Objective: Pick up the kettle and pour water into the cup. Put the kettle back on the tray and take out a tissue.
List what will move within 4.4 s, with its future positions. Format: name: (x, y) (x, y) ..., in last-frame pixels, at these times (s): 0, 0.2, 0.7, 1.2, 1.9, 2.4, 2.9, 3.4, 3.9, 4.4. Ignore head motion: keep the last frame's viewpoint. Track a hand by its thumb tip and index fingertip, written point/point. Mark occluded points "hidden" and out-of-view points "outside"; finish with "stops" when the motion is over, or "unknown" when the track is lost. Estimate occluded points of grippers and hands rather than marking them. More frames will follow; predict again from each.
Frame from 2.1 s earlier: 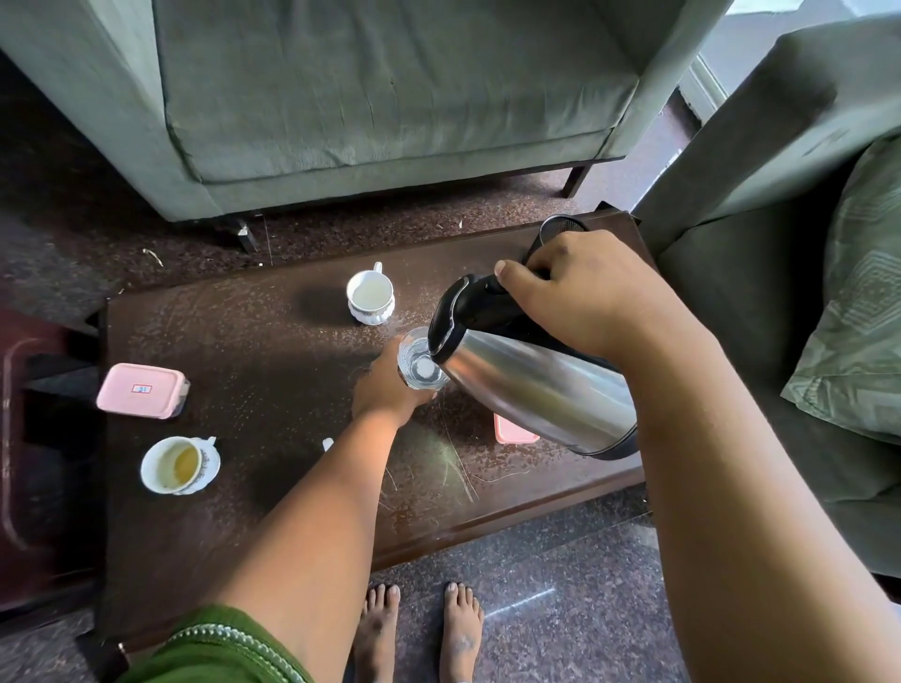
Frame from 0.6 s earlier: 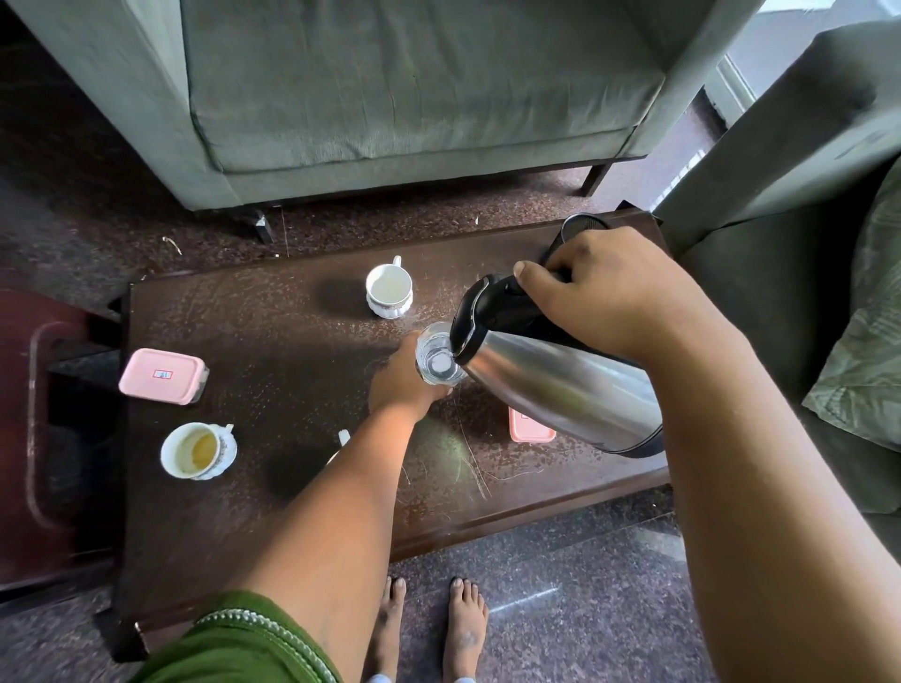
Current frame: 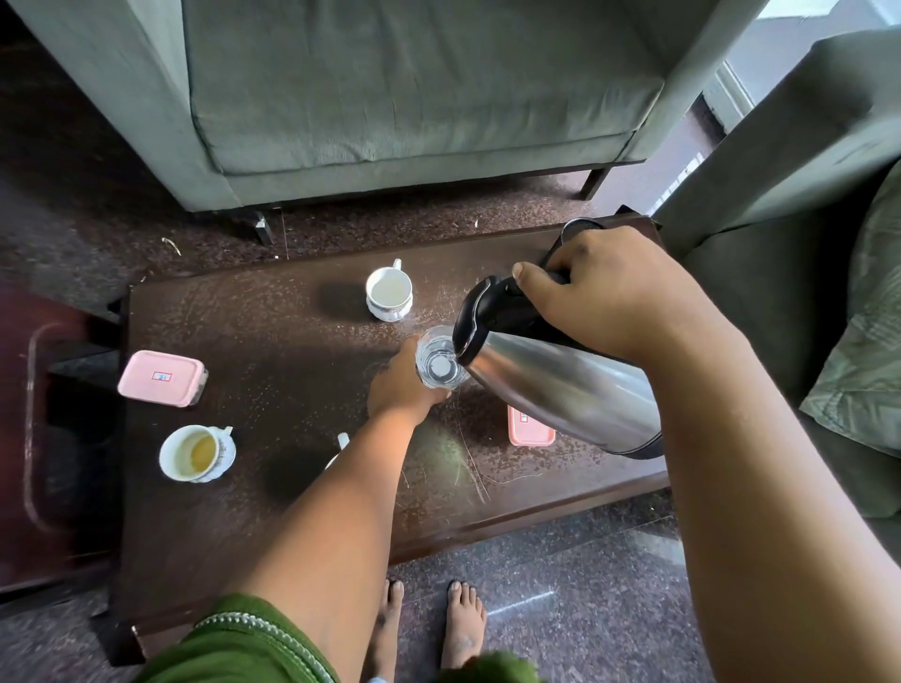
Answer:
steel kettle with black handle: (558, 372) (557, 371) (554, 369) (555, 375) (555, 374) (554, 371) (564, 373) (581, 404) (463, 490) outside
left hand: (455, 384)/(434, 344) (454, 384)/(434, 346) (453, 383)/(431, 346) (451, 385)/(435, 345) (451, 386)/(431, 346) (452, 384)/(435, 347) (455, 388)/(425, 347) (445, 365)/(426, 356) (324, 387)/(389, 410) unknown
right hand: (519, 258)/(574, 301) (515, 256)/(579, 297) (510, 258)/(572, 294) (509, 262)/(567, 300) (510, 264)/(574, 304) (506, 259)/(563, 300) (544, 263)/(602, 302) (645, 295)/(669, 374) (620, 457)/(669, 607) unknown

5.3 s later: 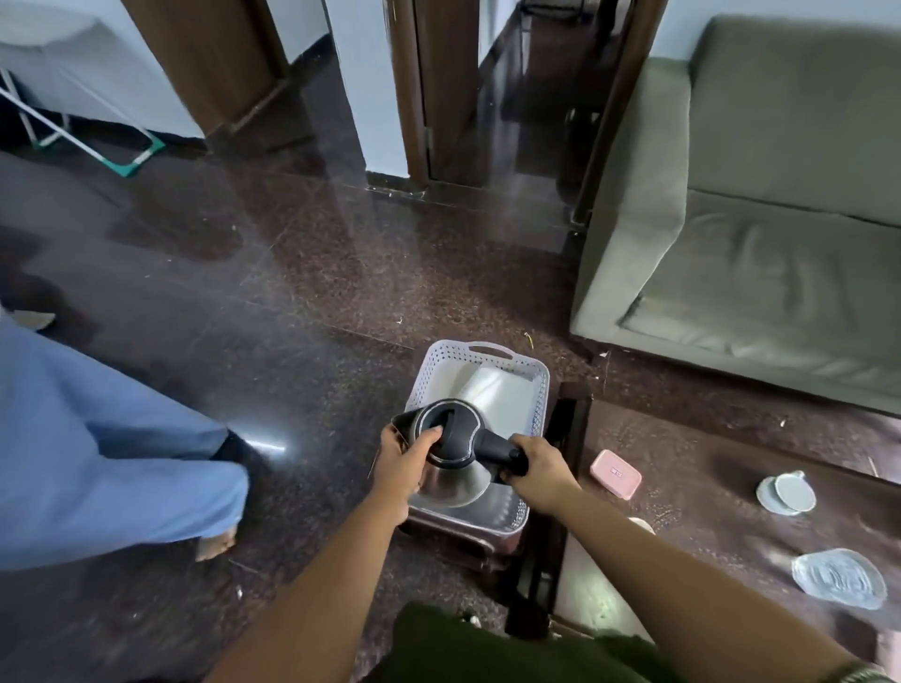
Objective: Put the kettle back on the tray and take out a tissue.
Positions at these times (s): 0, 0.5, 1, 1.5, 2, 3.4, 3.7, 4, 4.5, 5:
clear zip bag with blue seal: (489, 391) (489, 391) (501, 394) (485, 381) (520, 382) (532, 381) (550, 370) (551, 368) (572, 386) (562, 407)
white tissue: (486, 391) (486, 391) (498, 394) (482, 384) (528, 366) (530, 367) (533, 358) (532, 356) (559, 369) (545, 402)
left hand: (441, 428)/(416, 423) (439, 435)/(421, 431) (499, 381)/(493, 365) (507, 373)/(497, 376) (522, 368)/(521, 356) (532, 356)/(528, 346) (553, 364)/(548, 343) (582, 384)/(579, 360) (635, 408)/(625, 380) (518, 353)/(527, 362)
right hand: (500, 475)/(508, 463) (513, 482)/(505, 468) (519, 436)/(514, 422) (524, 406)/(516, 398) (548, 377)/(545, 362) (582, 401)/(575, 388) (551, 381)/(582, 371) (578, 396)/(572, 394) (608, 398)/(598, 395) (593, 394)/(584, 382)

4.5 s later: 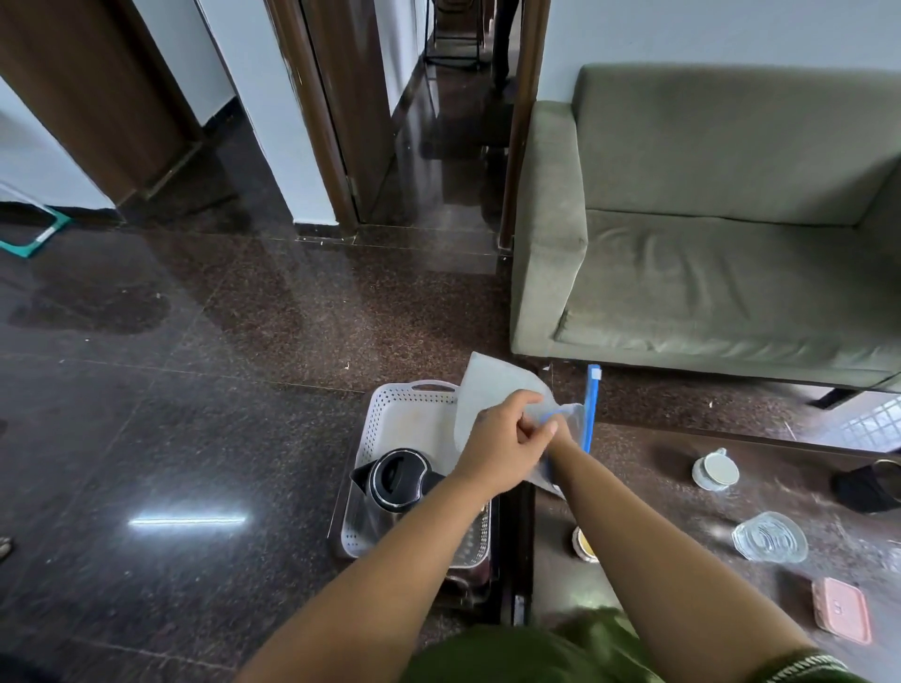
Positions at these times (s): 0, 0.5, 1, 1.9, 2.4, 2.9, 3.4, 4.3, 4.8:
clear zip bag with blue seal: (510, 408) (507, 426) (486, 423) (432, 381) (420, 402) (419, 422) (422, 433) (418, 433) (449, 447)
white tissue: (496, 394) (490, 424) (559, 436) (486, 393) (459, 436) (445, 446) (439, 440) (443, 437) (474, 398)
left hand: (553, 424)/(543, 399) (448, 389)/(458, 396) (422, 384)/(431, 390) (408, 361)/(424, 364) (396, 402)/(381, 398) (383, 443)/(392, 434) (416, 454)/(411, 410) (422, 460)/(413, 427) (469, 365)/(465, 380)
right hand: (535, 417)/(524, 416) (521, 415)/(511, 406) (586, 439)/(581, 433) (501, 397)/(492, 390) (472, 427)/(477, 432) (468, 438)/(461, 439) (451, 435)/(457, 438) (459, 427)/(466, 436) (494, 394)/(495, 395)

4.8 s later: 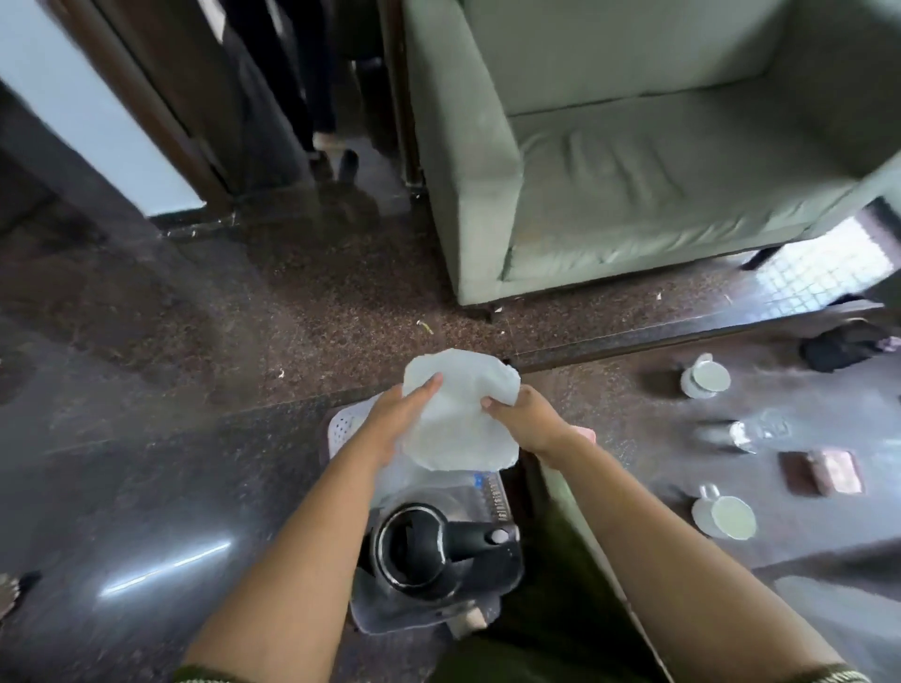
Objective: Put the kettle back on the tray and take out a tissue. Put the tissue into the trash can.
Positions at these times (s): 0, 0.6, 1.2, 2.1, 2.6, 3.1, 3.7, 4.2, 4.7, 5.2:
white tissue: (460, 410) outside outside outside (868, 307) (868, 309) (857, 312) (874, 321) (874, 323) (870, 328)
left hand: (444, 374)/(440, 388) outside outside outside/(872, 278) (853, 318)/(856, 324) (841, 328)/(847, 334) (864, 327)/(826, 299) (862, 319)/(850, 300) (860, 320)/(852, 285) (848, 315)/(849, 309)
right hand: (484, 399)/(483, 396) outside outside outside (888, 355)/(893, 310) (891, 328)/outside (870, 326)/(889, 309) (899, 322)/(891, 322) outside/(890, 321) (900, 323)/(884, 317)

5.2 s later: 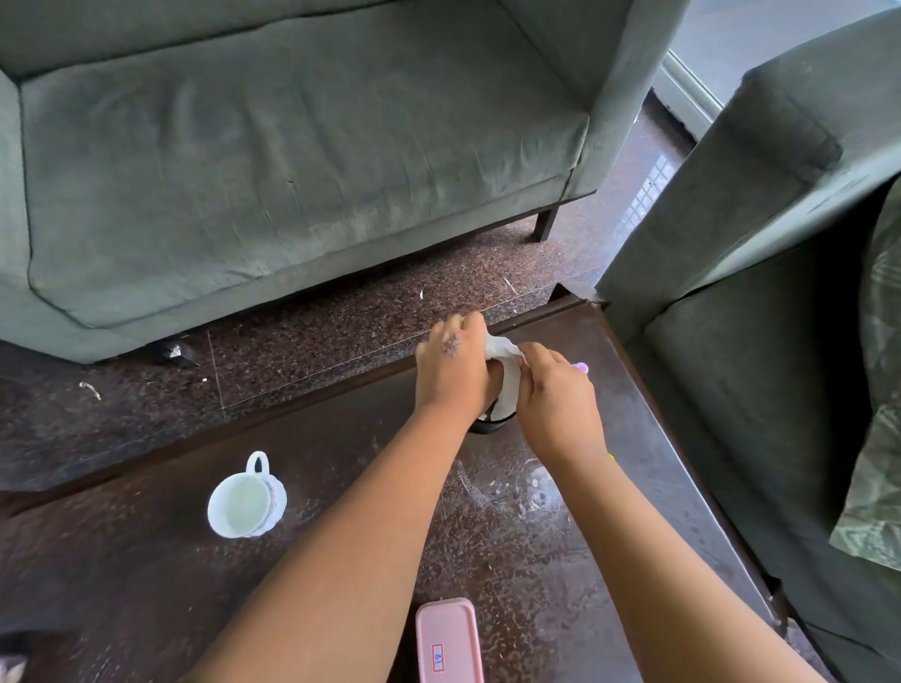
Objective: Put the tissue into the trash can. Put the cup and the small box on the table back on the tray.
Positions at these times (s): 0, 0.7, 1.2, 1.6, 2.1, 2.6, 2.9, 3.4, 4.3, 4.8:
left hand: (482, 350)/(479, 338) (507, 360)/(465, 323) (448, 354)/(458, 335) (465, 356)/(481, 346) (451, 371)/(460, 337) (486, 388)/(444, 314) (462, 386)/(459, 359) (474, 374)/(462, 363) (195, 660)/(173, 620) outside
right hand: (530, 364)/(518, 352) (529, 369)/(520, 358) (543, 370)/(530, 359) (483, 385)/(518, 323) (535, 370)/(516, 345) (506, 381)/(532, 311) (532, 389)/(529, 378) (529, 378)/(517, 364) (234, 626)/(240, 572) (142, 608)/(135, 509)

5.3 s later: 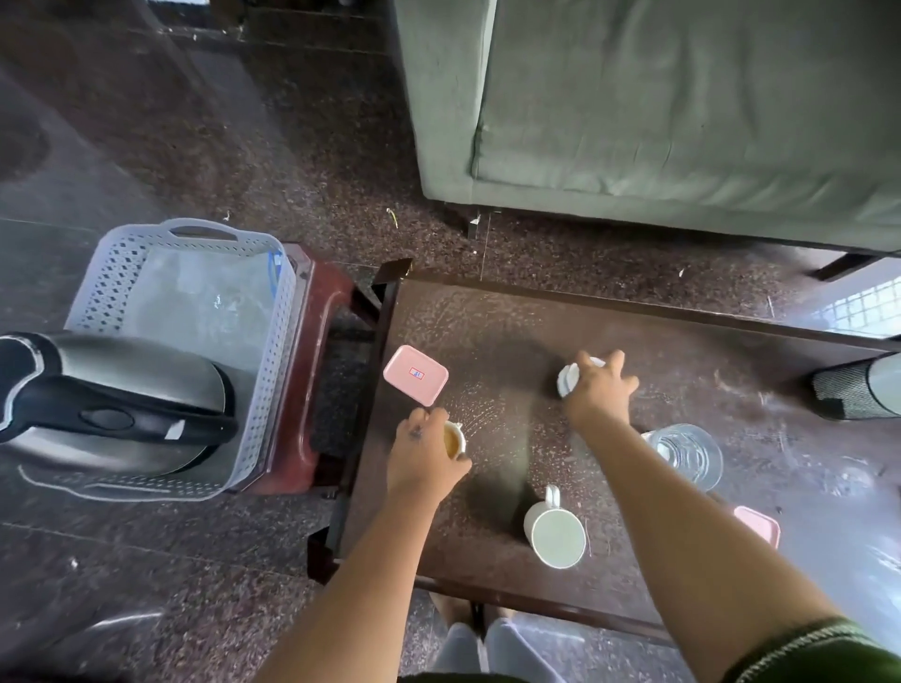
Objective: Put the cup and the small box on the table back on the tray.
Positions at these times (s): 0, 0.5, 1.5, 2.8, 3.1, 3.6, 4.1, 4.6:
white teacup with yellow tea: (448, 441) (437, 406) (129, 263) (131, 270) stops
small white teacup: (579, 377) (486, 378) (193, 278) (193, 281) (195, 282) (195, 282) (195, 282) hidden
white mug: (556, 535) (556, 535) (556, 535) (556, 535) (556, 535) (557, 533) (488, 430) (199, 255)
left hand: (465, 452)/(446, 417) (458, 414)/(443, 373) (119, 269)/(128, 238) (108, 257)/(102, 212) (270, 269)/(245, 285) (542, 546)/(537, 514) (458, 430)/(477, 400) (140, 246)/(172, 229)
right hand: (592, 395)/(576, 368) (491, 393)/(492, 349) (155, 284)/(175, 224) (155, 279)/(181, 229) (338, 347)/(354, 337) (564, 562)/(592, 524) (509, 445)/(509, 435) (185, 275)/(208, 255)

